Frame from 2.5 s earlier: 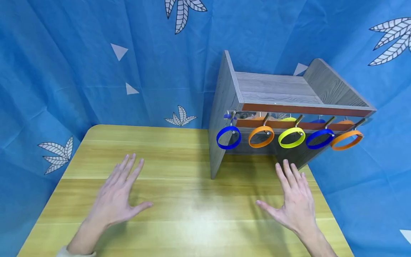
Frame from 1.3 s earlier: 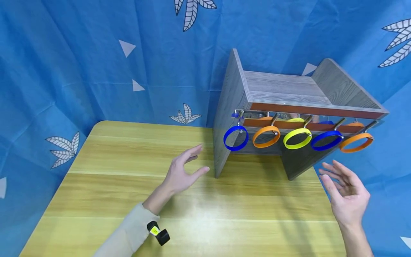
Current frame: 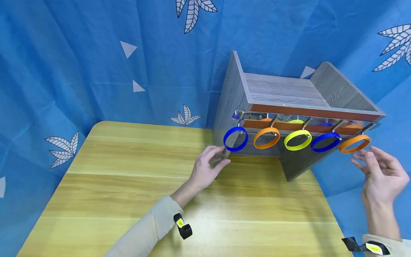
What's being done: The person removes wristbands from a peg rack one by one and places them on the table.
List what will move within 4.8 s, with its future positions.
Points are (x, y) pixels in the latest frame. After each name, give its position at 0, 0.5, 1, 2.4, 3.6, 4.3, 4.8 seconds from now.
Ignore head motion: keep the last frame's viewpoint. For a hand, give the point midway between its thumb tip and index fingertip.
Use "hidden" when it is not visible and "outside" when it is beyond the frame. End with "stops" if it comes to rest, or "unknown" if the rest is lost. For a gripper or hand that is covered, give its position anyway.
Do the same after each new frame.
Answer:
orange wristband: (355, 144) (355, 144) (354, 144) (364, 147) (317, 183) (302, 192) (297, 197)
right hand: (367, 149) (366, 142) (360, 140) (375, 140) (325, 176) (307, 186) (300, 189)

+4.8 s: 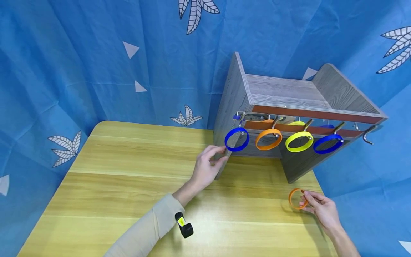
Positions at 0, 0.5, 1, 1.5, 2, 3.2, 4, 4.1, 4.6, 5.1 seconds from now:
right hand: (302, 191) (298, 192) (297, 191) (295, 192) (300, 190) (330, 169) (341, 151) (342, 150) (344, 143) (342, 139)

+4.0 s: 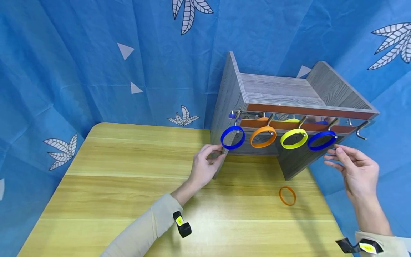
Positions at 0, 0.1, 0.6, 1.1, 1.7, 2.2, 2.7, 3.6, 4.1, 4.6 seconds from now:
blue wristband: (322, 141) (322, 141) (322, 141) (322, 141) (321, 141) (320, 141) (321, 142) (331, 155) (319, 168) (301, 178)
right hand: (335, 147) (336, 146) (338, 139) (336, 135) (334, 134) (331, 136) (334, 136) (343, 148) (331, 161) (310, 170)

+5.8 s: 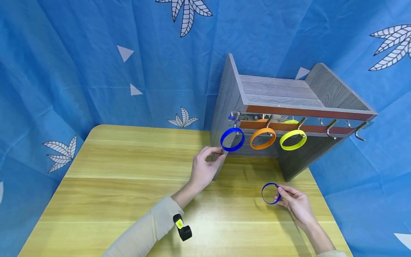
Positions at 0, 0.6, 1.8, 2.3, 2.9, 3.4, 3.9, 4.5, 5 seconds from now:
right hand: (278, 188) (272, 191) (273, 192) (277, 192) (289, 177) (301, 161) (305, 147) (304, 140) (303, 138)

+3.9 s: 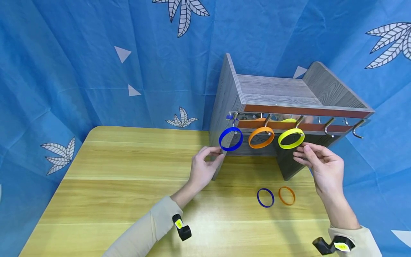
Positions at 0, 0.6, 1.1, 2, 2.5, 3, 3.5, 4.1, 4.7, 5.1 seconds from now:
yellow wristband: (292, 138) (291, 139) (290, 139) (290, 140) (295, 139) (294, 149) (280, 166) (265, 176) (250, 186) (245, 192)
right hand: (303, 146) (302, 138) (300, 137) (302, 138) (307, 136) (307, 147) (292, 162) (274, 173) (258, 181) (253, 187)

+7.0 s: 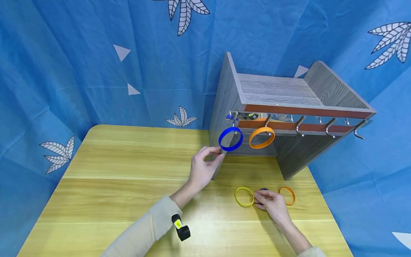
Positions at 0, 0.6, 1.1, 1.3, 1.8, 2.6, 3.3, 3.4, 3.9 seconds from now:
right hand: (256, 193) (261, 181) (269, 165) (271, 160) (274, 146) (273, 138) stops

